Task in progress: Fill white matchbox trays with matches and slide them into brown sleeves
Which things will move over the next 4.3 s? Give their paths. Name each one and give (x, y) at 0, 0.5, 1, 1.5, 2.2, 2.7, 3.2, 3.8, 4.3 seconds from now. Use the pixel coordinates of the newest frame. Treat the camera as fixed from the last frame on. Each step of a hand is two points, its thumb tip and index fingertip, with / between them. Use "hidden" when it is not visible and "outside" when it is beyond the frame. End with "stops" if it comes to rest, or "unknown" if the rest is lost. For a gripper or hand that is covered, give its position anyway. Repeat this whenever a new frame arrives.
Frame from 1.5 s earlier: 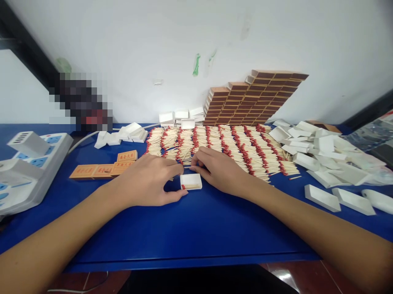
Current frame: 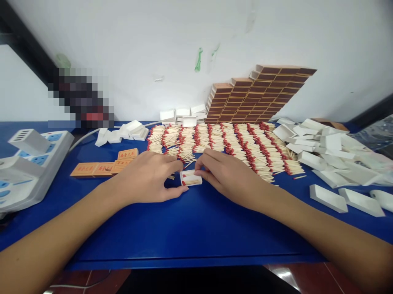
right hand: (199, 170)/(200, 174) (196, 164)/(194, 166) (197, 164)/(200, 163) (201, 161)/(205, 163) (198, 165)/(197, 165) (194, 161)/(196, 163) (199, 161)/(201, 163) (196, 161)/(192, 160) (194, 162)/(192, 161)

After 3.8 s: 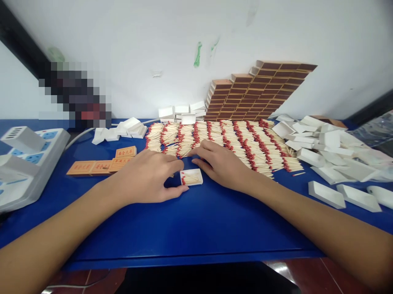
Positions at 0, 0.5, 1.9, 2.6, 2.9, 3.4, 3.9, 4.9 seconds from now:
right hand: (196, 159)/(191, 158) (194, 160)/(192, 159) (195, 162)/(198, 164) (198, 161)/(199, 161) (200, 158)/(202, 160) (198, 165)/(199, 166) (197, 162)/(200, 165) (191, 162)/(192, 163)

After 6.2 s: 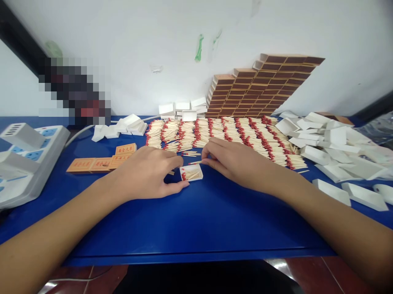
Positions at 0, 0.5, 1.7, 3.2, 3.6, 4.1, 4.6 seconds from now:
red-tipped match: (196, 163) (193, 173) hidden hidden hidden hidden hidden
right hand: (203, 160)/(207, 163) (200, 168)/(206, 170) (196, 173)/(199, 174) (194, 172)/(197, 178) (198, 158)/(198, 160) (201, 156)/(201, 156) (202, 156)/(204, 158)

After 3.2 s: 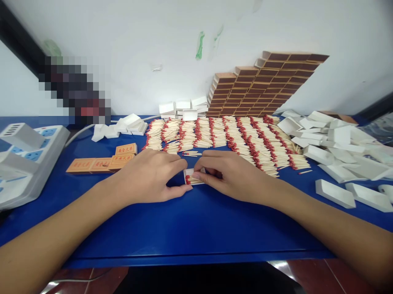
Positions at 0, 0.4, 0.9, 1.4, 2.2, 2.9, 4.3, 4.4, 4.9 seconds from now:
right hand: (195, 173)/(199, 178) (199, 157)/(200, 160) (203, 156)/(202, 156) (204, 156)/(206, 158) (201, 154)/(201, 156) (197, 153)/(198, 156) (196, 153)/(196, 156) stops

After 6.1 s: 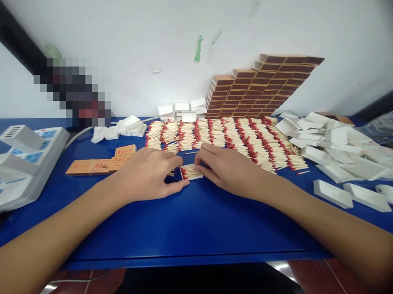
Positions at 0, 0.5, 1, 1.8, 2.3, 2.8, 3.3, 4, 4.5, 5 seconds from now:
red-tipped match: hidden (189, 153) (189, 156) (192, 161) hidden hidden hidden hidden hidden hidden
red-tipped match: hidden hidden hidden (187, 152) (187, 152) (188, 156) (192, 158) hidden hidden hidden
right hand: (198, 166)/(201, 170) (197, 154)/(195, 154) (195, 153)/(198, 155) (199, 159)/(204, 162) (198, 156)/(194, 155) (195, 155)/(193, 158) (199, 157)/(199, 159) (189, 170)/(194, 174) (207, 151)/(208, 152) (207, 150)/(209, 153)

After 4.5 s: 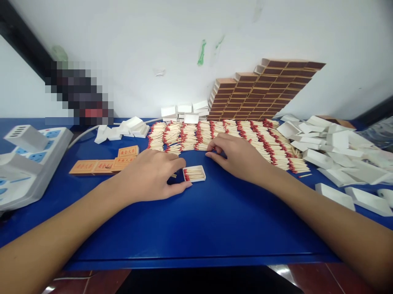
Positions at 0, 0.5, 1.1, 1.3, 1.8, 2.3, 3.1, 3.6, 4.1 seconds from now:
red-tipped match: hidden hidden (201, 154) (200, 154) (194, 172) hidden hidden hidden hidden
red-tipped match: hidden hidden hidden hidden hidden (201, 152) (200, 153) (193, 171) hidden
right hand: (210, 153)/(211, 154) (210, 152)/(211, 154) (209, 154)/(209, 156) (208, 154)/(209, 157) (201, 170)/(203, 173) (210, 152)/(209, 155) (207, 153)/(207, 155) (201, 169)/(201, 172) (210, 151)/(206, 152)

